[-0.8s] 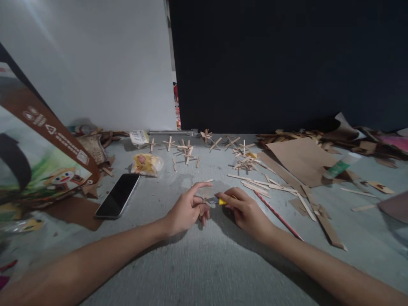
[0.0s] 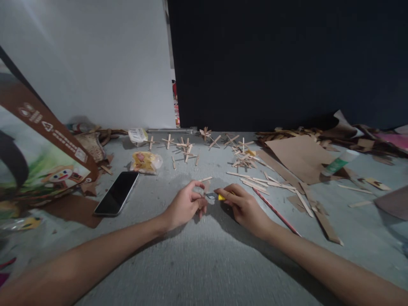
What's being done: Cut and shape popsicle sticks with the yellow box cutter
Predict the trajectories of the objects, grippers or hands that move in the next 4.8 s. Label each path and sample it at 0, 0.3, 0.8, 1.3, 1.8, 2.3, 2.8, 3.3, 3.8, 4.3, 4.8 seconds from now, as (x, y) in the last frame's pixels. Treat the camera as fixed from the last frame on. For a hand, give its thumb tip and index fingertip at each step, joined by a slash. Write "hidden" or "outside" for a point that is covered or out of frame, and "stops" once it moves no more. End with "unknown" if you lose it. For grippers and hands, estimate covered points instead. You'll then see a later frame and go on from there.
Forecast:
wooden popsicle stick: (203, 201) (203, 202) (202, 197) (202, 198) (203, 192) (203, 193) (203, 190) (204, 190) (203, 187) (205, 188) (206, 189)
left hand: (211, 200)/(205, 190) (212, 201)/(208, 187) (213, 196)/(204, 199) (215, 198)/(205, 208) (214, 196)/(205, 204) (214, 195)/(206, 205) (213, 194)/(205, 204) (214, 196)/(205, 205) (213, 193)/(207, 194) (212, 194)/(205, 194) (214, 194)/(206, 199)
right hand: (230, 200)/(210, 192) (228, 200)/(210, 193) (228, 197)/(210, 191) (227, 199)/(209, 191) (227, 197)/(211, 189) (226, 197)/(211, 189) (225, 196)/(211, 186) (225, 197)/(210, 188) (228, 194)/(216, 186) (227, 196)/(218, 190) (227, 197)/(217, 193)

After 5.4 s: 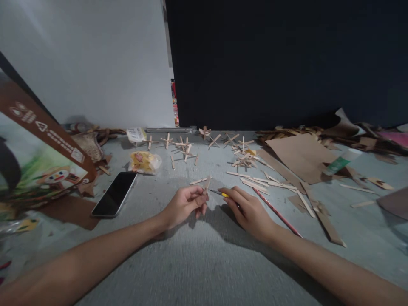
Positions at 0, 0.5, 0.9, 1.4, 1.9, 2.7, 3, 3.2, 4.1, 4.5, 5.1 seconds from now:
yellow and black box cutter: (226, 196) (227, 197) (226, 197) (225, 197) (225, 197) (225, 195) (227, 194) (227, 194) (231, 194) (227, 206) (225, 209)
left hand: (213, 195)/(205, 204) (212, 195)/(205, 204) (209, 193)/(204, 205) (210, 194)/(204, 206) (208, 191)/(201, 207) (210, 192)/(207, 203) (211, 194)/(209, 196) (213, 194)/(208, 197) (209, 189)/(202, 191) (210, 192)/(199, 194) (211, 196)/(200, 198)
right hand: (227, 198)/(216, 193) (226, 198)/(215, 193) (226, 199)/(215, 194) (226, 199)/(215, 193) (226, 199)/(213, 191) (225, 196)/(214, 192) (226, 196)/(216, 191) (227, 196)/(216, 191) (230, 197)/(220, 189) (221, 200)/(223, 215) (217, 203)/(221, 219)

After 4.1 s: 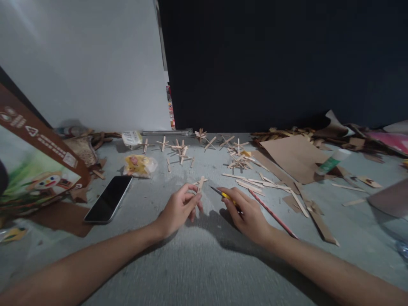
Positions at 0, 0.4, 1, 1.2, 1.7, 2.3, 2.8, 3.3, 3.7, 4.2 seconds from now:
yellow and black box cutter: (226, 197) (222, 209) (221, 212) (221, 213) (222, 217) (222, 223) (221, 226) (223, 223) (222, 224) (228, 213)
wooden popsicle stick: (200, 190) (198, 192) (200, 194) (200, 194) (201, 197) (201, 197) (202, 198) (202, 196) (201, 196) (206, 201)
left hand: (205, 192)/(198, 194) (205, 195)/(195, 197) (206, 199)/(196, 201) (206, 199)/(196, 200) (203, 204)/(198, 205) (207, 203)/(198, 201) (206, 207)/(199, 202) (208, 204)/(201, 203) (207, 204)/(199, 202) (212, 210)/(203, 208)
right hand: (225, 200)/(216, 192) (216, 203)/(219, 219) (212, 206)/(217, 223) (212, 206)/(217, 223) (210, 210)/(215, 227) (211, 206)/(212, 224) (209, 208)/(211, 226) (212, 205)/(213, 226) (209, 207)/(211, 224) (218, 196)/(217, 209)

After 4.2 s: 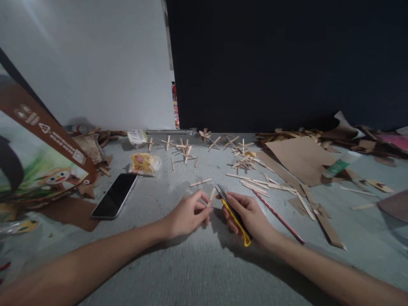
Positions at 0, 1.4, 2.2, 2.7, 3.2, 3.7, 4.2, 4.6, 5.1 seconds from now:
yellow and black box cutter: (233, 212) (230, 206) (230, 207) (230, 207) (226, 208) (232, 201) (243, 189) (242, 204) (231, 202)
wooden popsicle stick: (210, 200) (205, 198) (207, 201) (203, 194) (202, 193) (204, 193) (209, 202) (210, 202) (210, 206)
left hand: (217, 209)/(207, 207) (211, 195)/(205, 201) (216, 207)/(208, 194) (214, 198)/(204, 193) (209, 199)/(204, 193) (209, 201)/(205, 193) (212, 211)/(211, 205) (215, 215)/(203, 217) (215, 215)/(216, 197)
right hand: (223, 195)/(221, 208) (213, 204)/(224, 212) (221, 197)/(222, 202) (220, 202)/(218, 203) (218, 211)/(209, 198) (226, 203)/(220, 190) (231, 190)/(230, 197) (230, 202)/(236, 207) (222, 203)/(233, 205)

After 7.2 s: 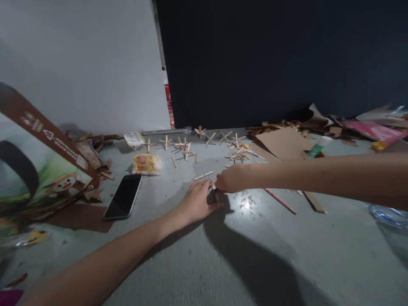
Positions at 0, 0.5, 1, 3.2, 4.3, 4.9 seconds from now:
yellow and black box cutter: hidden hidden hidden hidden (248, 185) (245, 206)
wooden popsicle stick: (215, 194) (216, 196) (217, 198) (223, 203) (226, 201) (223, 186)
left hand: (223, 205)/(218, 185) (214, 209)/(214, 206) (205, 194)/(219, 186) (225, 207)/(221, 189) (215, 198)/(214, 201) (221, 191)/(223, 198)

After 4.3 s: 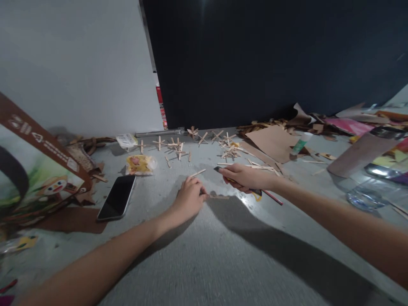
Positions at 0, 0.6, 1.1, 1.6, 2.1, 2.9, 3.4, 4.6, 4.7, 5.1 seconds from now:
yellow and black box cutter: (237, 180) (234, 199) (235, 200) (234, 201) (234, 206) (235, 216) (231, 217) (231, 211) (232, 204) (233, 194)
wooden popsicle stick: (218, 197) (214, 182) (216, 184) (215, 184) (214, 186) (215, 186) (214, 184) (212, 182) (213, 183) (215, 188)
left hand: (207, 195)/(206, 198) (212, 187)/(214, 194) (216, 190)/(218, 193) (216, 192)/(217, 192) (213, 194)/(214, 196) (213, 192)/(215, 197) (213, 185)/(211, 199) (211, 183)/(211, 197) (211, 185)/(211, 198) (214, 194)/(218, 198)
right hand: (216, 171)/(228, 182) (223, 190)/(229, 199) (223, 192)/(229, 202) (221, 194)/(227, 205) (217, 195)/(221, 205) (215, 192)/(215, 201) (213, 191)/(213, 200) (216, 188)/(216, 198) (218, 186)/(220, 196) (218, 192)/(215, 191)

